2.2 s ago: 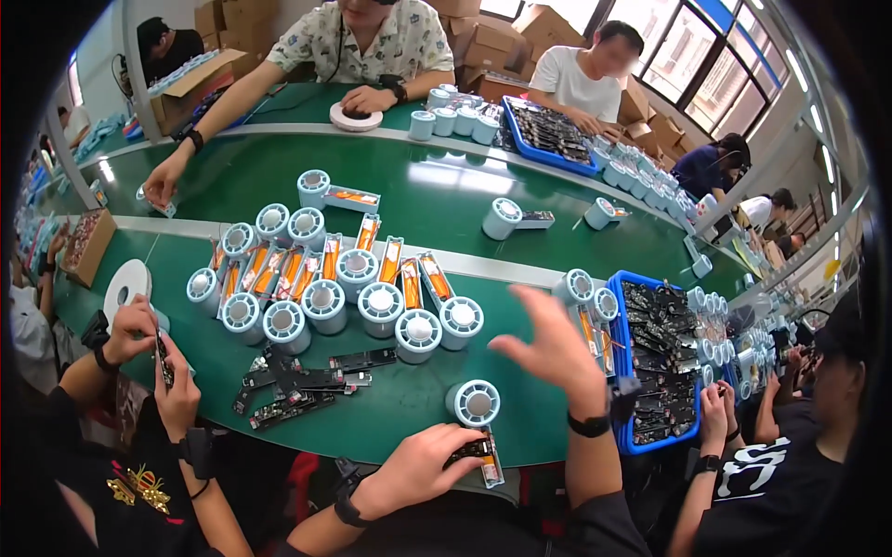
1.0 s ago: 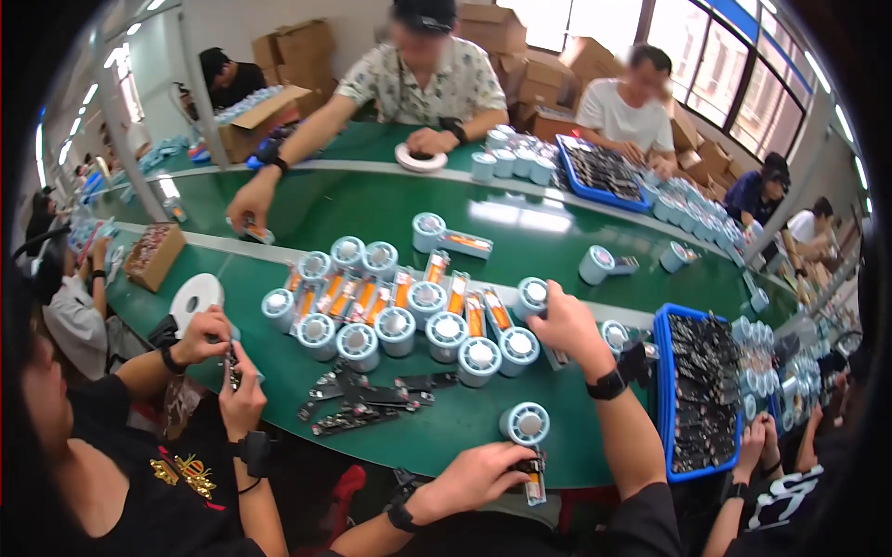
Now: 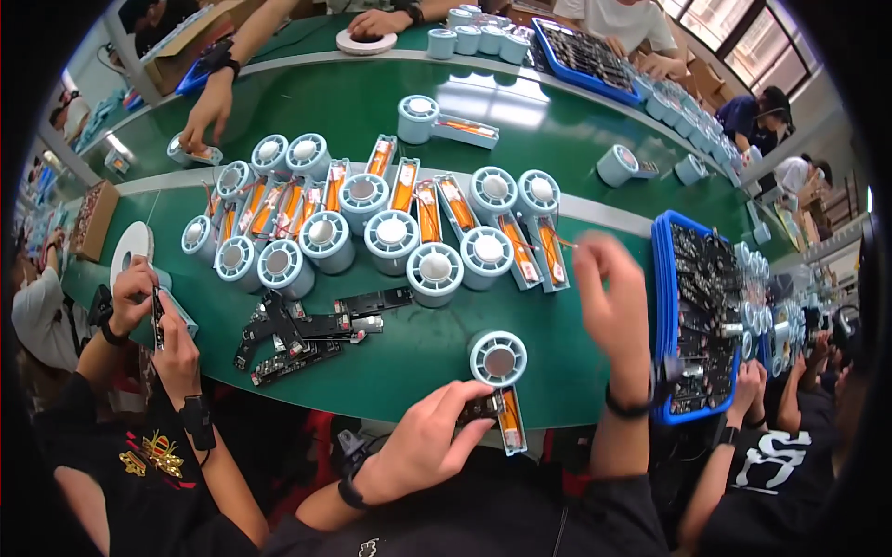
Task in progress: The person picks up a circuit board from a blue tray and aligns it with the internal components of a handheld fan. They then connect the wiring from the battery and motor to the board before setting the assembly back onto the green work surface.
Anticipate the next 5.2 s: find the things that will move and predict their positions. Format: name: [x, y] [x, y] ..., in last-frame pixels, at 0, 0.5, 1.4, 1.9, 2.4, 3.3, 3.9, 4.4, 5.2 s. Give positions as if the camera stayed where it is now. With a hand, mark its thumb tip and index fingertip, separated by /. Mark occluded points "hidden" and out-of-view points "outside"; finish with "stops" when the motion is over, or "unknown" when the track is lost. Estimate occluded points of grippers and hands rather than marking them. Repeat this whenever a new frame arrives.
light blue handheld fan body: [502, 380] [504, 370] [498, 346] [503, 360] [510, 369] [587, 305] [442, 121] [618, 167] [618, 167]
black circuit board: [481, 408] [526, 401] [541, 377] [548, 381] [545, 380] [619, 314] [633, 199] [633, 161] [633, 161]
light blue handheld fan body: [442, 124] [442, 124] [442, 124] [442, 124] [442, 124] [442, 124] [442, 124] [647, 170] [408, 92]
left hand: [490, 419]/[491, 381] [502, 433]/[512, 409] [522, 380]/[520, 369] [496, 394]/[498, 375] [498, 390]/[501, 376] [551, 310]/[548, 300] [565, 141]/[542, 125] [583, 176]/[596, 154] [383, 102]/[390, 91]
right hand: [571, 263]/[578, 252] [511, 432]/[518, 403] [541, 384]/[543, 367] [538, 389]/[554, 354] [534, 387]/[542, 362] [615, 356]/[595, 329] [554, 370]/[541, 363] stops

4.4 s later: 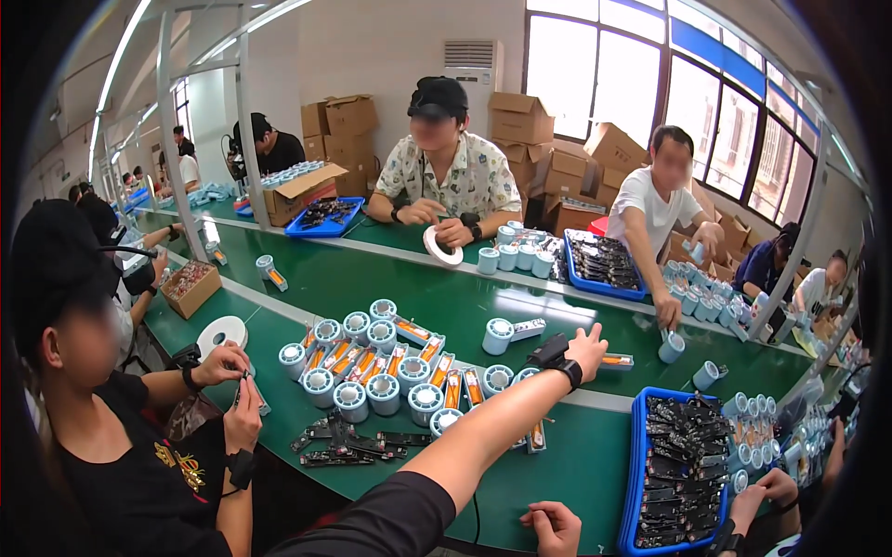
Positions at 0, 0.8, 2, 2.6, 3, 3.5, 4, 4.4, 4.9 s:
light blue handheld fan body: [602, 356] [454, 303] [500, 305] [603, 453] [581, 441] stops
light blue handheld fan body: [397, 320] [397, 320] [485, 319] [582, 451] [557, 398] [560, 420] stops
light blue handheld fan body: [270, 272] [270, 272] [270, 272] [270, 272] [270, 272] [311, 261] [368, 249] [530, 496] [510, 487]
left hand: [587, 367]/[599, 348] [440, 303]/[447, 295] [471, 339]/[493, 307] [581, 445]/[588, 444] [563, 456]/[568, 454] [360, 289]/[342, 281] [350, 255]/[352, 258] [485, 551]/[493, 537] [480, 544]/[492, 524]
right hand: [533, 514]/[528, 508] [533, 513]/[528, 508] [514, 513]/[507, 508] [531, 523]/[524, 520] [534, 522]/[527, 519] [511, 515]/[507, 509] [593, 518]/[592, 510] [689, 454]/[697, 441] [599, 528]/[593, 520]

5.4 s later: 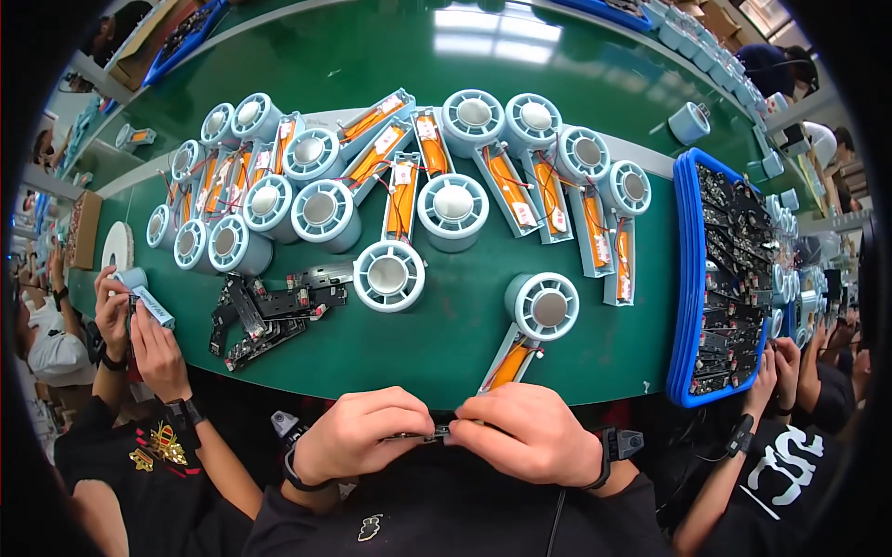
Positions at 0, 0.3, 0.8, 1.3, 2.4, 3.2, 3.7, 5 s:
black circuit board: [435, 433] [409, 403] [430, 377] [462, 395] [489, 385] [501, 388] [476, 363] [497, 371]
left hand: [424, 442]/[428, 432] [399, 407]/[403, 397] [406, 387]/[403, 382] [480, 394]/[480, 375] [496, 393]/[508, 370] [508, 402]/[522, 373] [474, 380]/[493, 336] unknown
right hand: [467, 440]/[462, 423] [497, 402]/[487, 384] [516, 392]/[498, 380] [499, 381]/[498, 368] [494, 381]/[518, 370] [506, 383]/[530, 364] [532, 364]/[531, 358] [511, 360]/[510, 354]

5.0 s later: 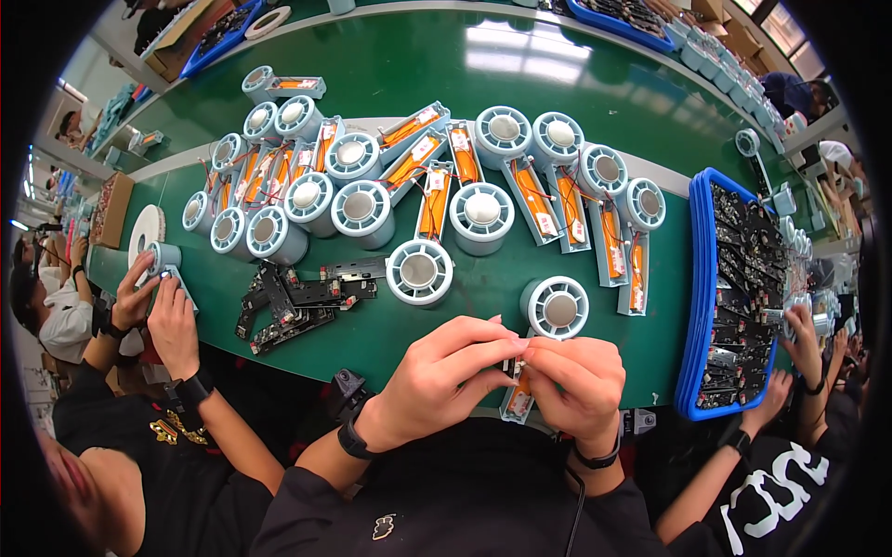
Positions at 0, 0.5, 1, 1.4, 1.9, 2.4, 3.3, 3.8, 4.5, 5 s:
black circuit board: [513, 368] [501, 362] hidden hidden hidden [496, 325] [521, 319] [529, 307] stops
right hand: [527, 359]/[526, 351] [519, 361]/[515, 346] [543, 342]/[546, 326] [563, 330]/[566, 322] [571, 337]/[575, 329] [569, 353]/[567, 342] [562, 364]/[556, 356] [560, 360]/[557, 353] [564, 350]/[563, 338] [555, 350]/[554, 334]

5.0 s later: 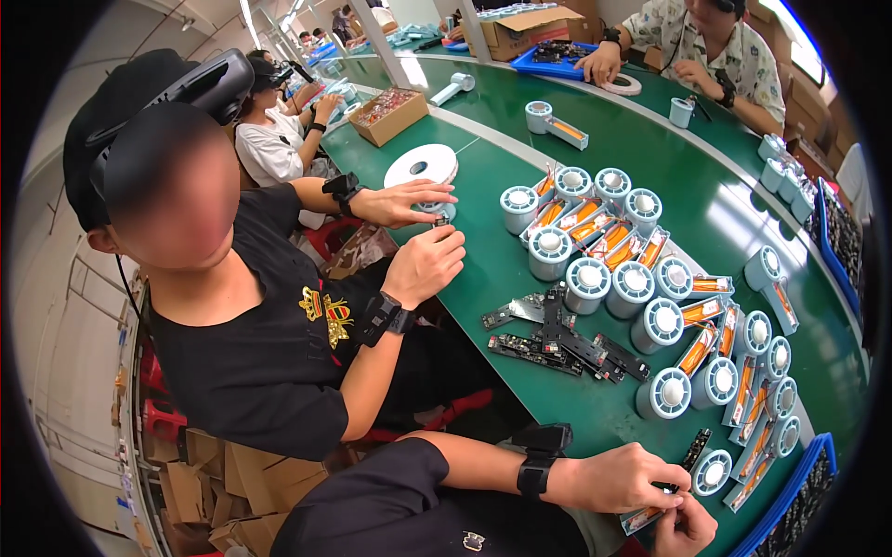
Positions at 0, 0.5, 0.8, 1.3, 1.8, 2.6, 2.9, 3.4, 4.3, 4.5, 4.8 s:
light blue handheld fan body: [704, 479] [704, 479] [704, 479] [704, 479] [704, 479] [704, 479] [674, 501] [684, 509] [667, 499] [670, 494] [673, 486]
black circuit board: [691, 457] [691, 447] [688, 448] [696, 442] [682, 455] [679, 538] [685, 538] [704, 511] [672, 501] stops
left hand: [668, 506]/[673, 495] [661, 501]/[681, 494] [658, 500]/[683, 493] [664, 500]/[687, 491] [664, 501]/[687, 490] [677, 543]/[704, 527] [677, 507]/[694, 499] [683, 513]/[690, 503] [672, 475]/[673, 475] [673, 473]/[671, 475] [661, 473]/[662, 472]
right hand: [672, 500]/[681, 489] [679, 502]/[686, 484] [672, 519]/[677, 493] [675, 508]/[683, 488] [688, 496]/[689, 492] [657, 541]/[665, 524] [669, 537]/[679, 518] [693, 508]/[702, 508] [666, 506]/[679, 498] stops

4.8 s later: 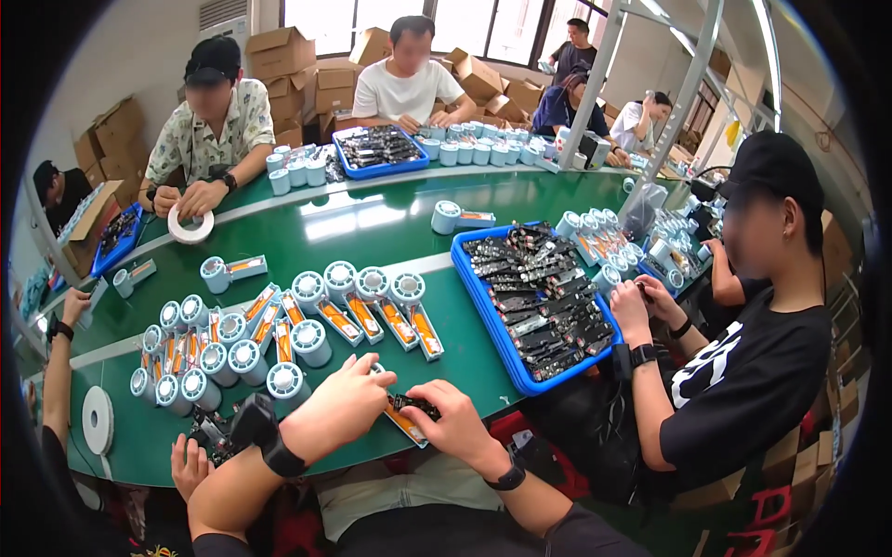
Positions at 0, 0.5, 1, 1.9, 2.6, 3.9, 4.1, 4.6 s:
light blue handheld fan body: [387, 404] [387, 396] [362, 386] [295, 196] [311, 223] stops
black circuit board: [414, 405] [417, 393] [384, 398] hidden hidden [321, 216] stops
light blue handheld fan body: [230, 272] [230, 272] [230, 272] [230, 272] [317, 218] [380, 381] stops
black circuit board: hidden hidden hidden hidden hidden [387, 452] [329, 447] [369, 430]
left hand: [374, 410]/[377, 408] [383, 402]/[386, 393] [390, 407]/[389, 401] [299, 214]/[298, 214] [322, 245]/[313, 236] [381, 466]/[382, 451] [345, 457]/[344, 444] [380, 442]/[377, 412]
right hand: [407, 412]/[411, 395] [415, 405]/[416, 385] [421, 405]/[413, 387] [446, 398]/[430, 409] [451, 395]/[444, 398] [405, 462]/[393, 466] [393, 443]/[378, 424] [385, 424]/[381, 415]

